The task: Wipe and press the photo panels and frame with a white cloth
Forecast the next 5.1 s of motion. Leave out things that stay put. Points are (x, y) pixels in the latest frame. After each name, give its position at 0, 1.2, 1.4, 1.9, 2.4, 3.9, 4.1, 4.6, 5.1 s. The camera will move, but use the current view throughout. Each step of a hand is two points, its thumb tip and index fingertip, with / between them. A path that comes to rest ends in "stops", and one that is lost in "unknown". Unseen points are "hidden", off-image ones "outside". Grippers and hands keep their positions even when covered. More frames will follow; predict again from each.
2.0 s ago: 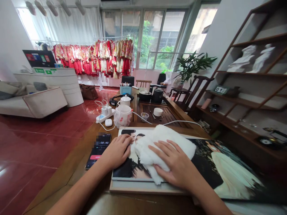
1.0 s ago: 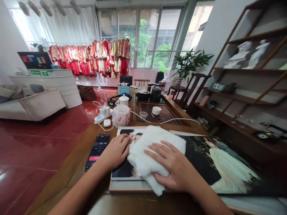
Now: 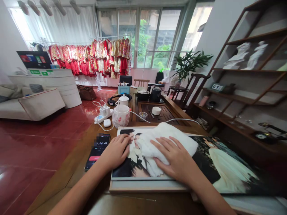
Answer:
white cloth: (165, 146) (164, 146) (165, 146) (162, 147) (153, 154) (152, 158) (163, 148) (151, 158) (155, 155)
right hand: (157, 159)/(150, 143) (158, 159)/(150, 143) (157, 160)/(150, 144) (156, 161)/(149, 145) (154, 172)/(144, 153) (155, 177)/(143, 157) (157, 160)/(150, 144) (155, 177)/(142, 157) (155, 173)/(143, 155)

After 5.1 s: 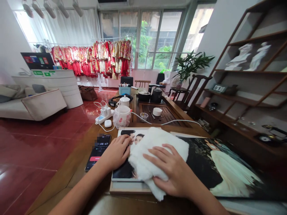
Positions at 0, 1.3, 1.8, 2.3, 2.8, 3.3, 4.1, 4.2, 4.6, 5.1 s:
white cloth: (156, 156) (164, 148) (165, 149) (153, 157) (163, 149) (163, 150) (167, 148) (168, 147) (154, 156) (159, 152)
right hand: (155, 175)/(144, 156) (156, 164)/(149, 146) (157, 161)/(150, 144) (155, 177)/(143, 156) (156, 164)/(149, 146) (156, 164)/(149, 146) (157, 160)/(152, 144) (157, 159)/(152, 143) (154, 175)/(144, 155) (154, 168)/(146, 151)

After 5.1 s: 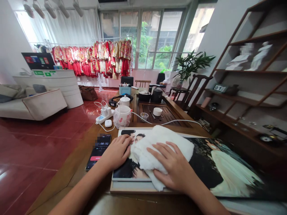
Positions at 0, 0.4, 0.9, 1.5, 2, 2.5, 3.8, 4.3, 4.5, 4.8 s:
white cloth: (160, 152) (166, 149) (153, 159) (152, 161) (160, 152) (162, 150) (154, 158) (167, 148) (155, 156) (162, 150)
right hand: (155, 168)/(147, 151) (157, 162)/(151, 145) (154, 178)/(144, 158) (153, 182)/(142, 161) (156, 169)/(147, 151) (157, 164)/(149, 147) (155, 179)/(143, 158) (158, 161)/(152, 145) (154, 174)/(144, 155) (158, 164)/(150, 147)

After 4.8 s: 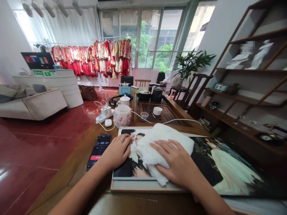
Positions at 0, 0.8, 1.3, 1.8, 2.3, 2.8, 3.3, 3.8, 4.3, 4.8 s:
white cloth: (162, 149) (164, 148) (155, 155) (162, 150) (165, 147) (153, 156) (163, 148) (163, 150) (154, 155) (164, 149)
right hand: (158, 163)/(150, 146) (158, 161)/(151, 144) (156, 173)/(145, 154) (156, 165)/(149, 147) (158, 160)/(152, 144) (151, 176)/(141, 155) (156, 163)/(149, 146) (158, 163)/(150, 146) (154, 176)/(143, 155) (157, 163)/(149, 146)

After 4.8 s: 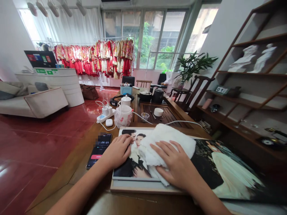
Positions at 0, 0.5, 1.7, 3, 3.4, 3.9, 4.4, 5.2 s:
white cloth: (165, 150) (166, 148) (153, 153) (152, 147) (149, 135) (158, 156) (151, 137) (152, 143)
right hand: (157, 164)/(150, 147) (159, 161)/(152, 145) (156, 177)/(142, 155) (157, 170)/(140, 154) (145, 148)/(139, 137) (163, 180)/(147, 163) (147, 151)/(141, 140) (149, 160)/(141, 146)

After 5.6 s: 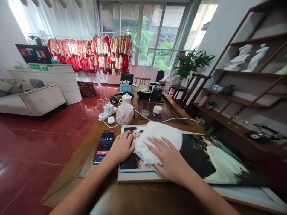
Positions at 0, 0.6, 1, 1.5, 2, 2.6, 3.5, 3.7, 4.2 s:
white cloth: (157, 142) (154, 135) (162, 148) (153, 136) (153, 136) (152, 155) (166, 142) (165, 142) (156, 145)
right hand: (156, 163)/(145, 146) (146, 147)/(142, 135) (150, 167)/(146, 148) (145, 152)/(140, 139) (142, 153)/(140, 139) (144, 177)/(137, 155) (159, 153)/(152, 142) (158, 156)/(150, 144) (154, 160)/(144, 148)

